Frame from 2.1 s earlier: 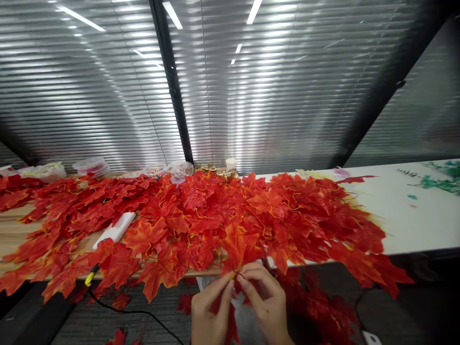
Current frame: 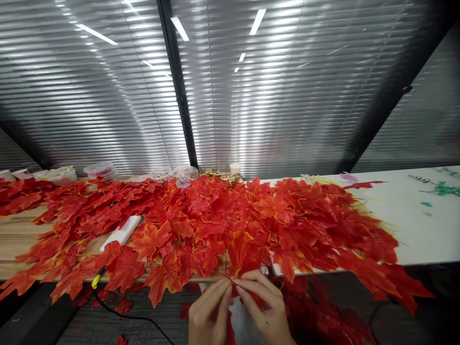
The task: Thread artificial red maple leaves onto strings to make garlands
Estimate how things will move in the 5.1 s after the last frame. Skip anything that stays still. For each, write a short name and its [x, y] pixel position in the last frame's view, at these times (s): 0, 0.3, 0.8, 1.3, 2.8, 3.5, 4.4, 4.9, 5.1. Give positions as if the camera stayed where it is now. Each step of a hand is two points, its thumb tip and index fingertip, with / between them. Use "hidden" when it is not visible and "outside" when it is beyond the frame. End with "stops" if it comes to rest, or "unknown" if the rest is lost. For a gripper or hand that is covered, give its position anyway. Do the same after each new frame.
red-orange maple leaf with yellow stem: [241, 254] [218, 248] [193, 245] [184, 245] [192, 248] [195, 250] [198, 252] stops
thin red string with threaded maple leaves: [237, 286] [236, 284] [245, 286] [248, 287] [247, 286] [246, 286] [246, 284] stops
left hand: [227, 294]/[233, 282] [206, 282]/[210, 277] [177, 274]/[178, 272] [169, 274]/[167, 271] [178, 273]/[178, 269] [181, 272]/[181, 267] [184, 272]/[184, 266] [187, 269]/[187, 265] [187, 268]/[188, 264]
right hand: [241, 288]/[233, 285] [248, 286]/[241, 282] [262, 278]/[255, 272] [282, 263]/[276, 256] [282, 276]/[272, 267] [277, 278]/[268, 269] [272, 277]/[263, 269] [270, 273]/[261, 266] [268, 273]/[260, 266]

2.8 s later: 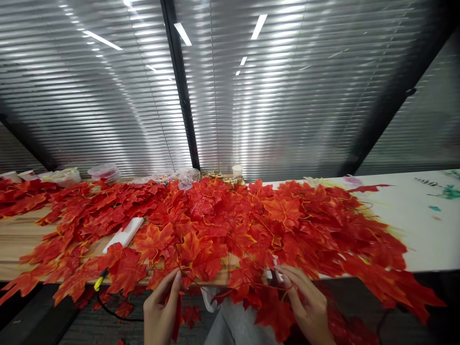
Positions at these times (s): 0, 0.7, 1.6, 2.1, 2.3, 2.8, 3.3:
red-orange maple leaf with yellow stem: [195, 251] [198, 253] [201, 255] [203, 255] stops
left hand: [182, 276]/[181, 272] [184, 275]/[184, 270] [187, 275]/[187, 269] [190, 272]/[190, 268] [190, 271]/[190, 268] stops
right hand: [287, 282]/[277, 272] [282, 283]/[273, 274] [277, 282]/[268, 273] [274, 278]/[265, 271] [273, 278]/[264, 271] [270, 277]/[260, 272] [267, 277]/[258, 270]

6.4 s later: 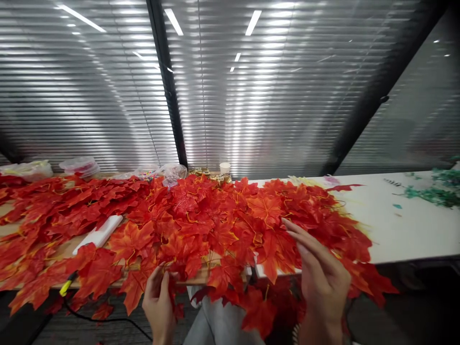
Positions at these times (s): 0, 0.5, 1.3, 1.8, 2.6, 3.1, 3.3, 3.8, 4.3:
red-orange maple leaf with yellow stem: [181, 254] [188, 259] hidden hidden outside outside outside [170, 334] outside
thin red string with threaded maple leaves: [241, 292] [228, 280] [224, 281] [227, 288] [231, 297] [246, 302] [246, 304] [250, 305] [249, 307]
left hand: [167, 273]/[161, 267] [182, 284]/[176, 265] [217, 265]/[210, 246] [209, 290]/[209, 277] [118, 283]/[122, 285] [129, 306]/[126, 307] [126, 302]/[125, 304] [141, 285]/[140, 280] [141, 288]/[139, 287]
right hand: [299, 249]/[289, 236] [234, 235]/[223, 229] [227, 268]/[216, 249] [216, 300]/[206, 283] [239, 273]/[231, 267] [289, 280]/[284, 282] [309, 282]/[305, 280] [330, 296]/[325, 289] [316, 286]/[313, 280]

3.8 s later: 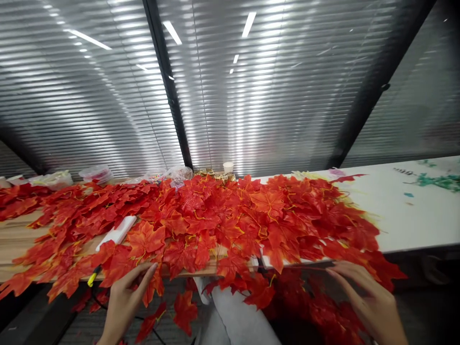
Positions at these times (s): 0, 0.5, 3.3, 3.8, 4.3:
red-orange maple leaf with yellow stem: [185, 311] [180, 328] hidden outside outside
thin red string with threaded maple leaves: [255, 286] [255, 288] hidden [259, 297] [259, 300]
right hand: [332, 277]/[327, 271] [319, 269]/[316, 264] unknown

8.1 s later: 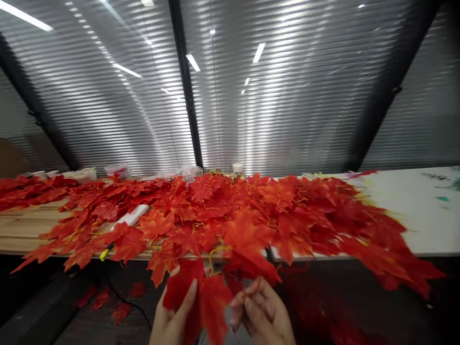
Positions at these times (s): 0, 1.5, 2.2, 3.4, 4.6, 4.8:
red-orange maple leaf with yellow stem: hidden outside outside [269, 342] outside outside
red maple leaf with yellow stem: [201, 297] [210, 258] [218, 252] [219, 260] [215, 274] [216, 279]
thin red string with threaded maple leaves: hidden [262, 278] [261, 272] [256, 270] [255, 273] [254, 274]
left hand: [197, 280]/[189, 267] [254, 309]/[251, 307] [254, 305]/[251, 306] [251, 298]/[248, 304] [234, 310]/[233, 331] [236, 319]/[237, 338]

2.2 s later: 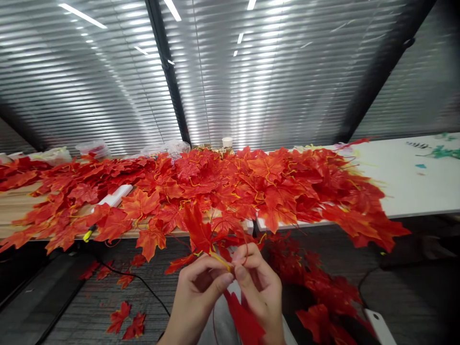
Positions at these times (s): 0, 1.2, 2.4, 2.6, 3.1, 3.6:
red-orange maple leaf with yellow stem: [245, 321] [246, 308] [215, 321] [214, 323] hidden hidden
red maple leaf with yellow stem: [198, 230] [200, 237] [198, 250] [199, 254] [260, 309] [261, 311]
left hand: [233, 278]/[231, 278] [231, 271]/[229, 275] [215, 281]/[215, 298] [217, 289]/[218, 302] [225, 298]/[228, 291] [226, 296]/[229, 295]
right hand: [237, 265]/[235, 276] [229, 267]/[224, 274] [226, 284]/[219, 291] [229, 285]/[223, 293] [242, 279]/[236, 283] [243, 278]/[237, 282]

